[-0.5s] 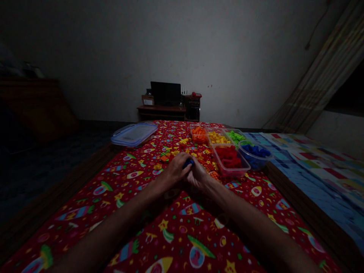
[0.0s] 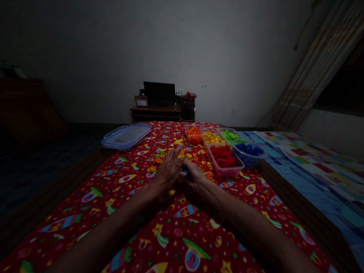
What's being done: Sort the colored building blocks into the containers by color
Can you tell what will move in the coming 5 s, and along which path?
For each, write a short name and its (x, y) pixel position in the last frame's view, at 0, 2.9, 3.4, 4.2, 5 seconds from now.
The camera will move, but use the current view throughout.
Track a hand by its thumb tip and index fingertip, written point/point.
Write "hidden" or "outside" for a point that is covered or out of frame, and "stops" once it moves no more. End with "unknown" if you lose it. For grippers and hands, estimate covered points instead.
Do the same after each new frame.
pile of mixed colored blocks: (183, 157) (183, 157) (183, 157) (179, 168) (180, 167)
left hand: (182, 158)/(184, 147) (167, 170)/(168, 168) (151, 217)/(156, 181) (170, 163)/(169, 160) (175, 183)/(172, 187)
right hand: (179, 158)/(182, 162) (247, 140)/(245, 138) (220, 189)/(210, 181) (194, 167)/(194, 171) (190, 184)/(187, 180)

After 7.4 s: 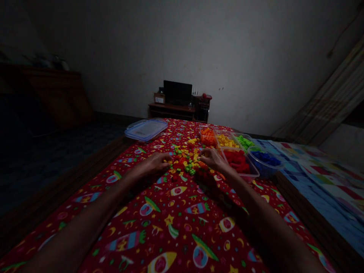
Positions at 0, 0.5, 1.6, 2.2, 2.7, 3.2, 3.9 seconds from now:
handful of yellow blocks: (169, 163) hidden (186, 157) (224, 132) hidden hidden hidden
handful of yellow blocks: hidden hidden (205, 152) (228, 133) hidden hidden hidden
left hand: (170, 165)/(171, 164) (178, 174)/(176, 175) (190, 161)/(190, 158) (230, 127)/(229, 130) (216, 125)/(216, 125) (169, 146)/(170, 146) (172, 152)/(176, 147)
right hand: (201, 159)/(198, 159) (192, 164)/(192, 165) (201, 156)/(202, 156) (225, 130)/(226, 130) (229, 128)/(226, 127) (209, 142)/(207, 146) unknown

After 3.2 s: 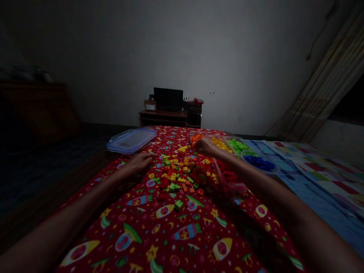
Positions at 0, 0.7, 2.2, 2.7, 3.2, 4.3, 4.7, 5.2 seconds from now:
small cluster of yellow blocks: hidden hidden (182, 166) (189, 157) (196, 147) hidden hidden hidden
left hand: (156, 158)/(158, 157) (161, 163)/(165, 157) (176, 169)/(178, 167) (173, 168)/(175, 167) (176, 166)/(176, 168) (177, 168)/(178, 168) (173, 164)/(175, 164) (175, 176)/(173, 173)

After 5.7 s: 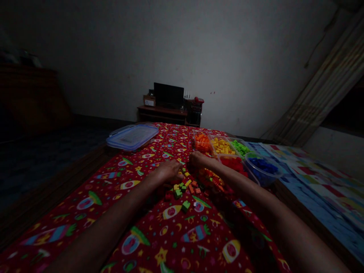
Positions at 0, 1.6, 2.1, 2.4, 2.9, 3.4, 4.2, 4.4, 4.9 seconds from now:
handful of yellow blocks: hidden (175, 157) (187, 157) (195, 157) (222, 142) hidden hidden hidden hidden
left hand: (182, 176)/(180, 174) (181, 150)/(177, 158) unknown

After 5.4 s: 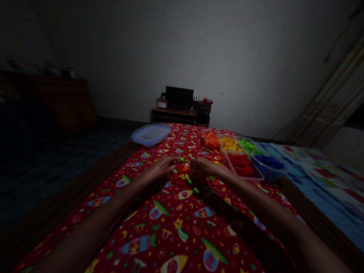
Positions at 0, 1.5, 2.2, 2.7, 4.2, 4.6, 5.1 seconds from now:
handful of yellow blocks: hidden (169, 174) (176, 168) hidden (229, 137) hidden hidden
left hand: (175, 165)/(178, 166) (166, 179)/(171, 175) (176, 170)/(179, 168) (177, 171)/(182, 168) unknown
right hand: (195, 173)/(191, 171) (186, 180)/(184, 181) (192, 172)/(192, 172) (181, 177)/(176, 175) (232, 132)/(232, 135) (229, 146)/(227, 151) (201, 186)/(199, 173)

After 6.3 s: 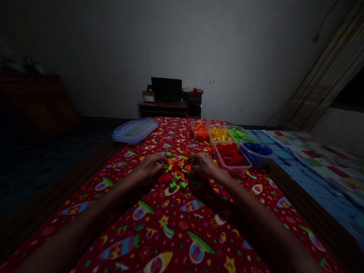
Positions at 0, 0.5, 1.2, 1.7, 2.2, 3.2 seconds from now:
left hand: (165, 165)/(168, 166) (169, 177)/(172, 174) (168, 163)/(169, 159) (168, 160)/(164, 163) (176, 167)/(176, 166) (185, 157)/(182, 158)
right hand: (192, 165)/(189, 167) (182, 169)/(177, 166) (202, 144)/(195, 144) (199, 152)/(200, 152) (184, 163)/(183, 161) (224, 140)/(222, 142)

